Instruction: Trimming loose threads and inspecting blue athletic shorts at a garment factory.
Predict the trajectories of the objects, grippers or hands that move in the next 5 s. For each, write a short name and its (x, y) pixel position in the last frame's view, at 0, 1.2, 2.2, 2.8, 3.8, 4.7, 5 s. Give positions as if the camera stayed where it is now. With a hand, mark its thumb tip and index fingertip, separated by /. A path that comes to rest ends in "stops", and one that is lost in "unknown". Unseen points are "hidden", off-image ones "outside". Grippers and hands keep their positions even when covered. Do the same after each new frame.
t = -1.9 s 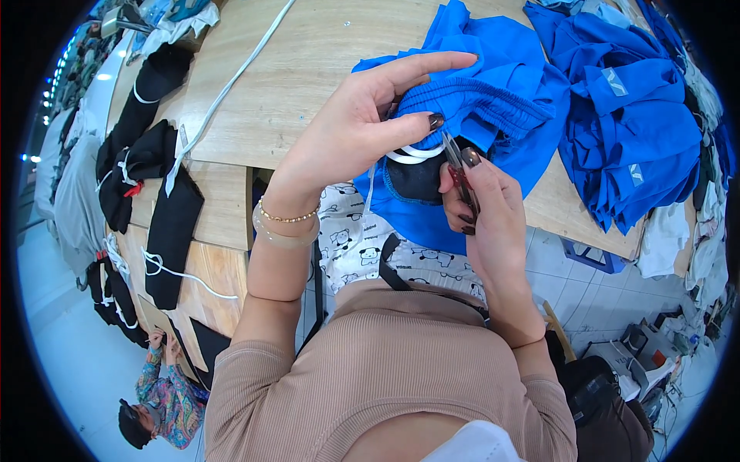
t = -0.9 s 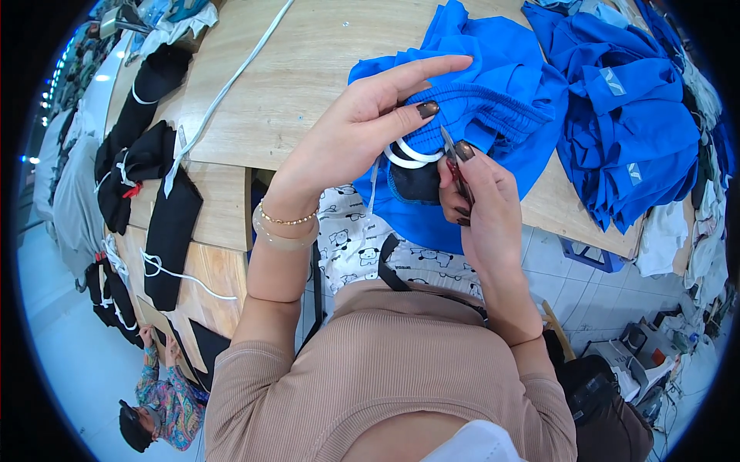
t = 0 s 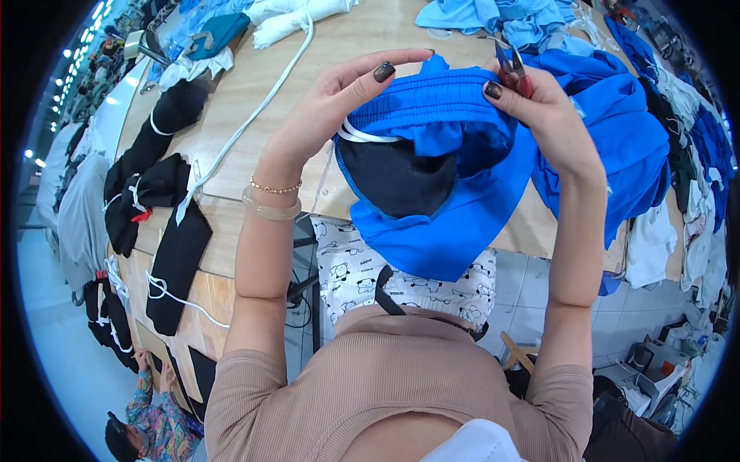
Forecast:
red-handled thread snips: (513, 75) (520, 76) (485, 178) (505, 84) (530, 78) (483, 155) (481, 154)
left hand: (390, 73)/(420, 59) (427, 48)/(432, 62) (430, 51)/(439, 62) (438, 110)/(428, 109) (435, 120)/(438, 106) (440, 121)/(445, 109) (442, 127)/(448, 111)
right hand: (479, 91)/(475, 92) (488, 73)/(486, 66) (466, 151)/(457, 122) (483, 111)/(469, 88) (501, 91)/(493, 69) (485, 164)/(471, 157) (482, 165)/(470, 156)

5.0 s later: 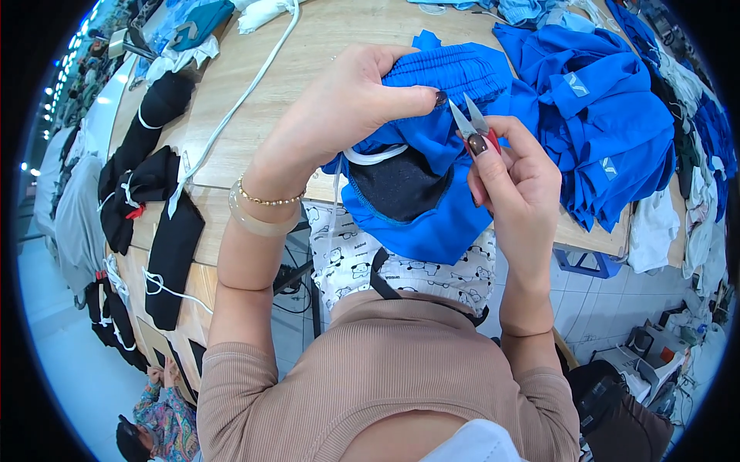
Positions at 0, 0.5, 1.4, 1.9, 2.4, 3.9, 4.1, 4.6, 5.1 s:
red-handled thread snips: (478, 132) (478, 131) (482, 141) (485, 145) (486, 145) (483, 148) (519, 146) (503, 116) (472, 120)
left hand: (434, 103)/(440, 86) (433, 102)/(438, 85) (439, 94)/(440, 104) (446, 93)/(444, 108) (441, 96)/(443, 106) (454, 108)/(457, 109) (455, 117)/(457, 119) (453, 192)/(456, 177) (429, 176)/(438, 160)
right hand: (479, 143)/(466, 134) (479, 144)/(466, 134) (475, 152)/(472, 136) (474, 155)/(475, 136) (478, 154)/(477, 137) (501, 134)/(471, 169) (535, 132)/(500, 155) (466, 120)/(470, 134) (469, 128)/(466, 134)

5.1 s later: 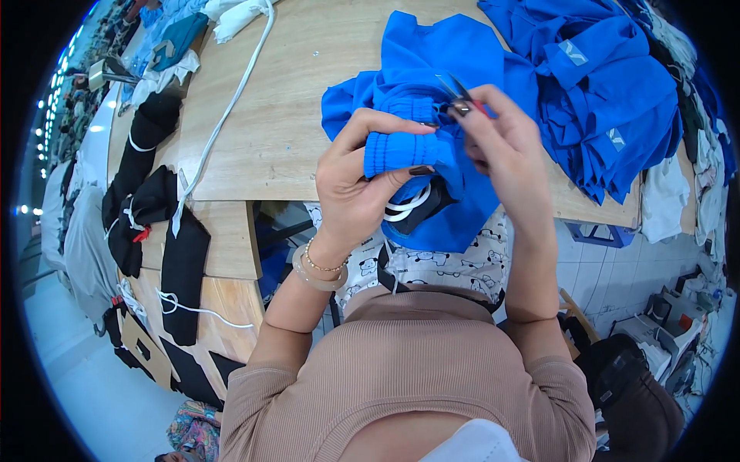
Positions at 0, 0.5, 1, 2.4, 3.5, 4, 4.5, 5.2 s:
red-handled thread snips: (466, 102) (490, 156) (486, 156) (481, 148) (482, 150) (482, 149) (482, 148) (494, 136)
left hand: (425, 168)/(433, 150) (423, 160)/(424, 141) (411, 158)/(427, 141) (418, 157)/(420, 140) unknown
right hand: (463, 111)/(462, 118) (469, 158)/(478, 156) (470, 158)/(474, 154) (461, 157)/(480, 156) (459, 158)/(481, 155) (460, 158)/(480, 156) (458, 154)/(477, 149) (468, 145)/(485, 154)

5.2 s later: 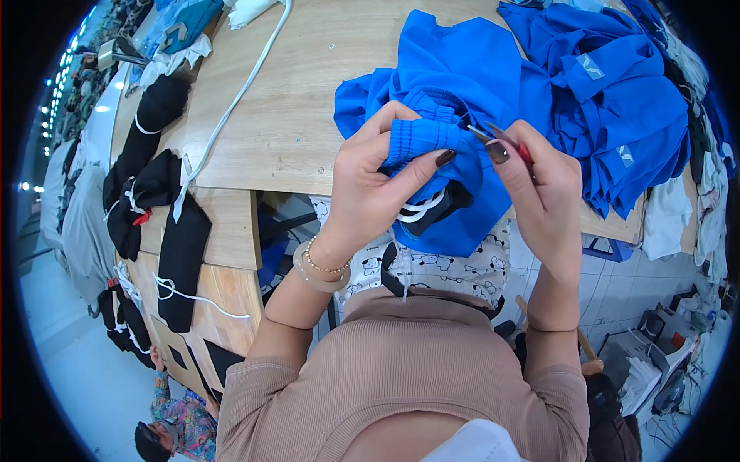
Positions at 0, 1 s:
red-handled thread snips: (511, 147) (493, 153)
right hand: (486, 153)/(501, 164) (473, 161)/(505, 171)

